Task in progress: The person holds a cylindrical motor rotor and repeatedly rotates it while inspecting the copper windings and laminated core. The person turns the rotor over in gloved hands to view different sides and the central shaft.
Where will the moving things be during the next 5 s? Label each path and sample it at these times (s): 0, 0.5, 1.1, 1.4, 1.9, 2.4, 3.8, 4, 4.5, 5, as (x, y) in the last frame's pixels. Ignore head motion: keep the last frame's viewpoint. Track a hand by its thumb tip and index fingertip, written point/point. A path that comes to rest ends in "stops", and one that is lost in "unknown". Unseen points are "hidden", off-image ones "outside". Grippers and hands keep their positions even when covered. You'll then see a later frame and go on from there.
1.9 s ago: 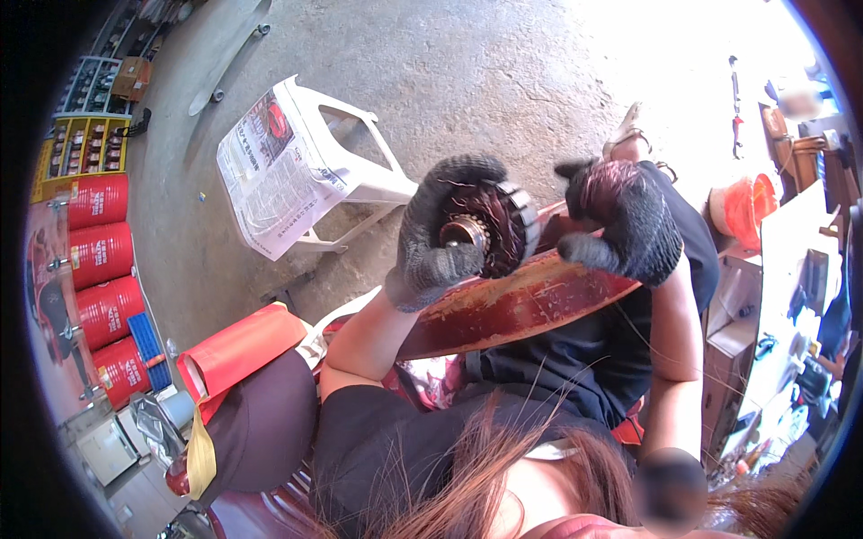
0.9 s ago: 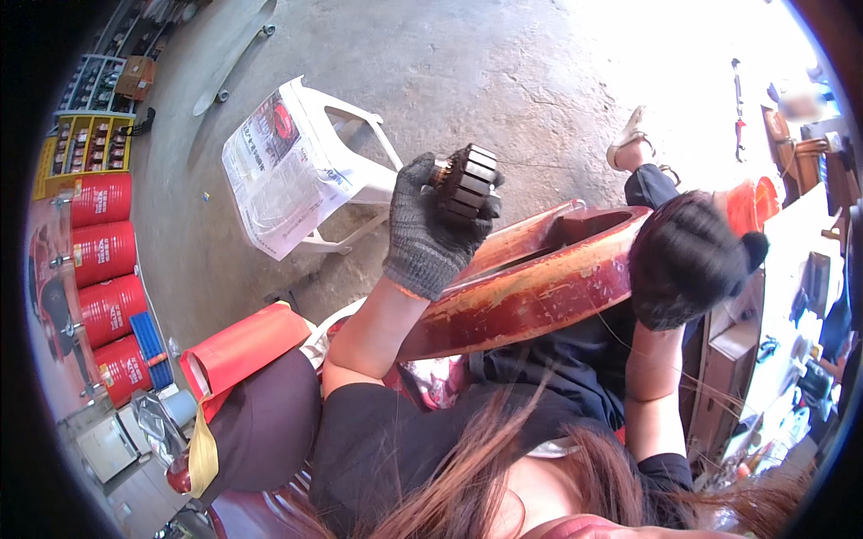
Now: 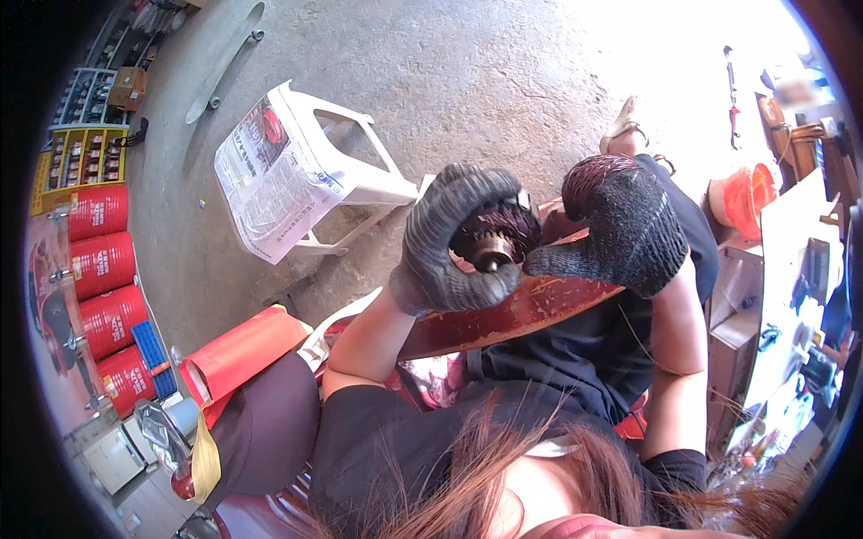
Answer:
motor rotor with copper windings: (498, 237) (468, 198) (503, 246) (513, 240) (418, 170) (447, 260) (511, 269) (512, 298) (499, 277) (505, 279)
coil of copper wire: (597, 178) (614, 269) (660, 153) (592, 180) (617, 184) (661, 140) (622, 145) (639, 137) (616, 191) (670, 158)
left hand: (513, 273)/(503, 187) (483, 217)/(447, 152) (510, 271)/(513, 189) (523, 257)/(519, 194) (360, 165)/(415, 131) (346, 277)/(461, 201) (514, 316)/(537, 233) (507, 348)/(547, 264) (481, 340)/(517, 227) (505, 323)/(529, 224)
right hand: (551, 244)/(577, 211) (616, 256)/(621, 215) (753, 214)/(656, 80) (539, 237)/(565, 209) (573, 226)/(601, 216) (714, 144)/(659, 107) (688, 122)/(623, 75) (694, 146)/(628, 75) (576, 229)/(594, 215) (773, 268)/(662, 68)

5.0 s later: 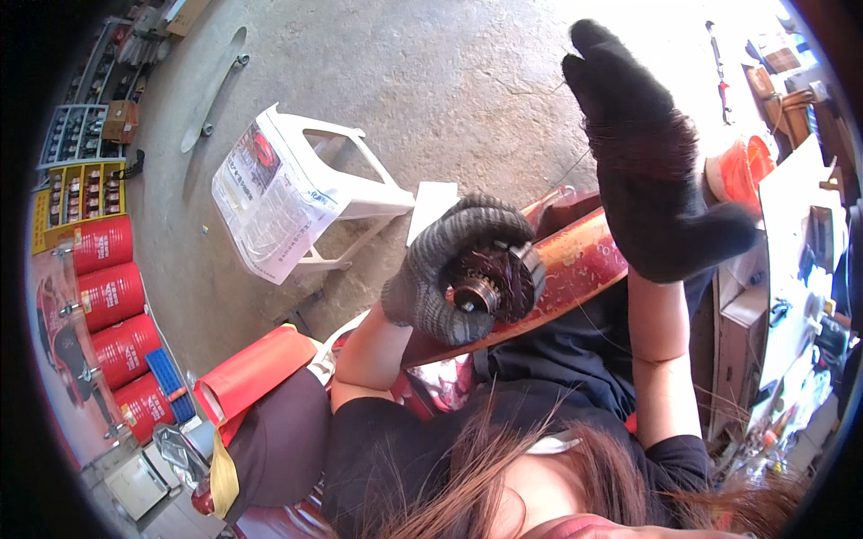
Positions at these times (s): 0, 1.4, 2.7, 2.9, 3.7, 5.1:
motor rotor with copper windings: (495, 280) (492, 269) (465, 224) (466, 218) (465, 198) (418, 225)
coil of copper wire: (642, 143) (551, 189) (571, 185) (572, 182) (563, 182) (601, 181)
left hand: (499, 324)/(514, 224) (509, 304)/(526, 215) (426, 226)/(450, 159) (426, 223)/(455, 158) (450, 202)/(453, 151) (314, 249)/(408, 159)
right hand: (766, 247)/(624, 50) (522, 264)/(483, 174) (541, 185)/(540, 229) (548, 179)/(554, 228) (542, 175)/(551, 223) (573, 185)/(565, 211)

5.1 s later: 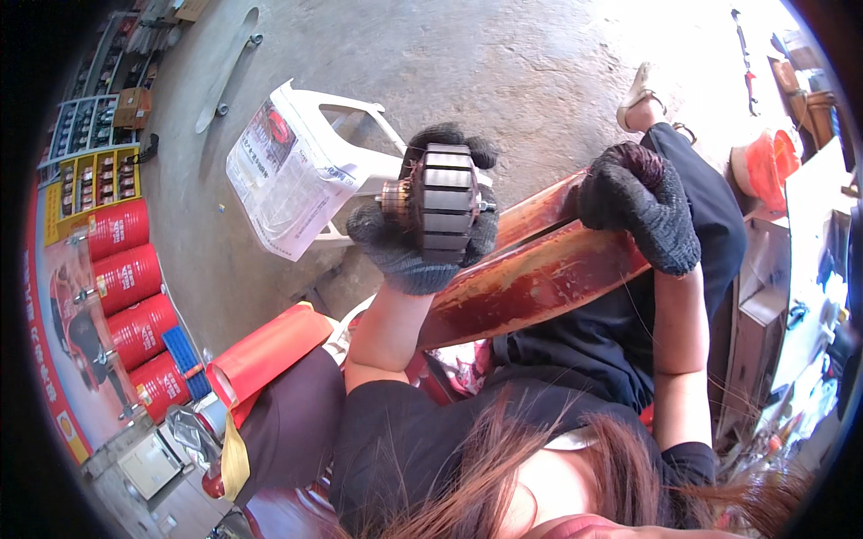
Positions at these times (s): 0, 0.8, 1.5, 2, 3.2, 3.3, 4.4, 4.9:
motor rotor with copper windings: (442, 202) (467, 209) (478, 214) (526, 244) (515, 262) (516, 267) (528, 269) (522, 256)
coil of copper wire: (638, 164) (585, 218) (554, 235) (652, 199) (643, 143) (630, 147) (577, 173) (592, 219)
left hand: (330, 227)/(432, 132) (364, 226)/(460, 136) (402, 222)/(459, 135) (516, 272)/(540, 180) (451, 270)/(520, 180) (447, 276)/(521, 183) (494, 323)/(547, 211) (475, 296)/(524, 185)
right hand: (609, 167)/(598, 194) (561, 169)/(516, 228) (544, 273)/(521, 285) (667, 212)/(634, 198) (580, 146)/(569, 136) (573, 165)/(566, 155) (556, 218)/(556, 199) (597, 245)/(581, 230)

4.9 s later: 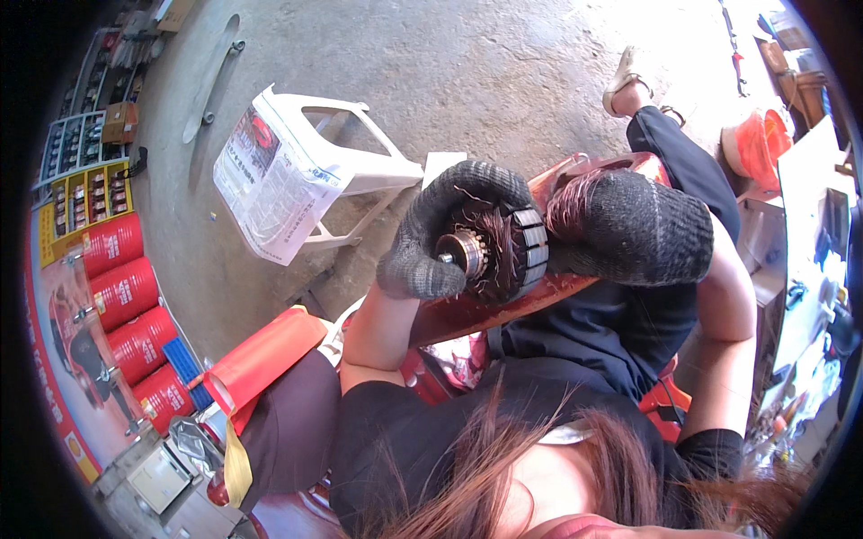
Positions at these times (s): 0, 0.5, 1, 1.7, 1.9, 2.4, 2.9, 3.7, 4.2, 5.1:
motor rotor with copper windings: (496, 251) (497, 262) (441, 161) (481, 208) (479, 199) (399, 159) (416, 168) (468, 184) (455, 193) (483, 239)
coil of copper wire: (569, 206) (591, 203) (576, 160) (549, 100) (555, 127) (598, 165) (627, 182) (708, 108) (556, 115) (618, 171)
left hand: (451, 296)/(494, 178) (476, 320)/(529, 220) (411, 144)/(441, 129) (457, 212)/(478, 146) (503, 223)/(483, 145) (343, 150)/(398, 118) (344, 176)/(407, 113) (476, 200)/(449, 135) (469, 217)/(412, 152) (446, 270)/(475, 162)
right hand: (577, 232)/(559, 218) (602, 229)/(565, 194) (591, 259)/(565, 239) (528, 119)/(498, 98) (509, 200)/(529, 166) (575, 216)/(586, 202) (613, 258)/(582, 210) (735, 216)/outside (532, 175)/(523, 141) (626, 209)/(609, 170)

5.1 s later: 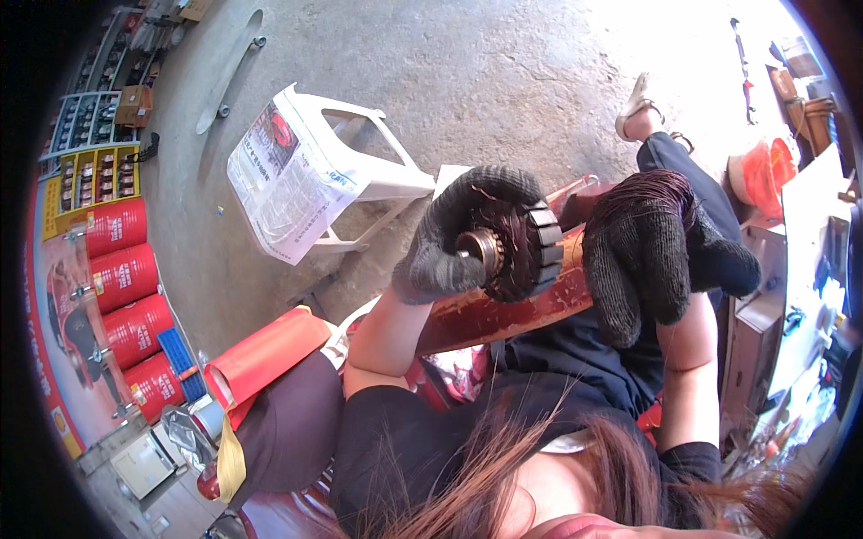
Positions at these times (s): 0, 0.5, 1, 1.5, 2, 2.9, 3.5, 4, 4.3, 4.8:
motor rotor with copper windings: (514, 248) (467, 170) (498, 191) (500, 193) (511, 190) (506, 211) (470, 169) (491, 182) (504, 196) (503, 192)
coil of copper wire: (643, 197) (644, 141) (639, 82) (591, 200) (609, 149) (643, 94) (667, 146) (664, 118) (659, 94) (592, 116)
left hand: (477, 274)/(512, 174) (425, 148)/(473, 135) (450, 175)/(483, 140) (470, 184)/(496, 142) (530, 229)/(503, 132) (535, 233)/(505, 158) (504, 182)/(451, 124) (479, 170)/(496, 141) (528, 210)/(497, 144) (523, 194)/(497, 140)
right hand: (647, 233)/(635, 195) (819, 162)/(769, 150) (603, 133)/(589, 54) (569, 263)/(569, 242) (691, 183)/(630, 237) (629, 176)/(594, 45) (622, 170)/(640, 165) (769, 172)/(683, 87) (686, 128)/(613, 24) (554, 143)/(544, 118)

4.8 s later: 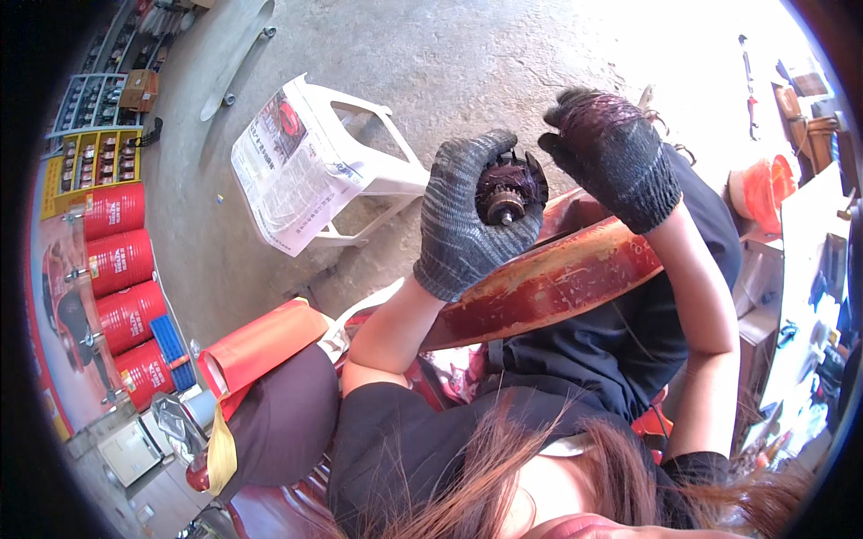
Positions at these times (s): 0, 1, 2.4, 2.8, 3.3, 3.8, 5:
motor rotor with copper windings: (510, 191) (517, 204) (517, 205) (476, 174) (515, 205) (481, 181) (496, 188)
coil of copper wire: (599, 121) (672, 161) (669, 195) (729, 147) (640, 119) (614, 232) (591, 128)
left hand: (529, 194)/(506, 139) (526, 221)/(522, 155) (535, 221)/(520, 154) (444, 144)/(494, 142) (539, 227)/(521, 158) (506, 183)/(475, 132) (527, 197)/(484, 139)
right hand: (560, 146)/(551, 121) (773, 155)/(694, 102) (750, 228)/(721, 204) (816, 212)/(817, 195) (590, 176)/(579, 85) (608, 235)/(618, 228) (558, 180)/(576, 164)

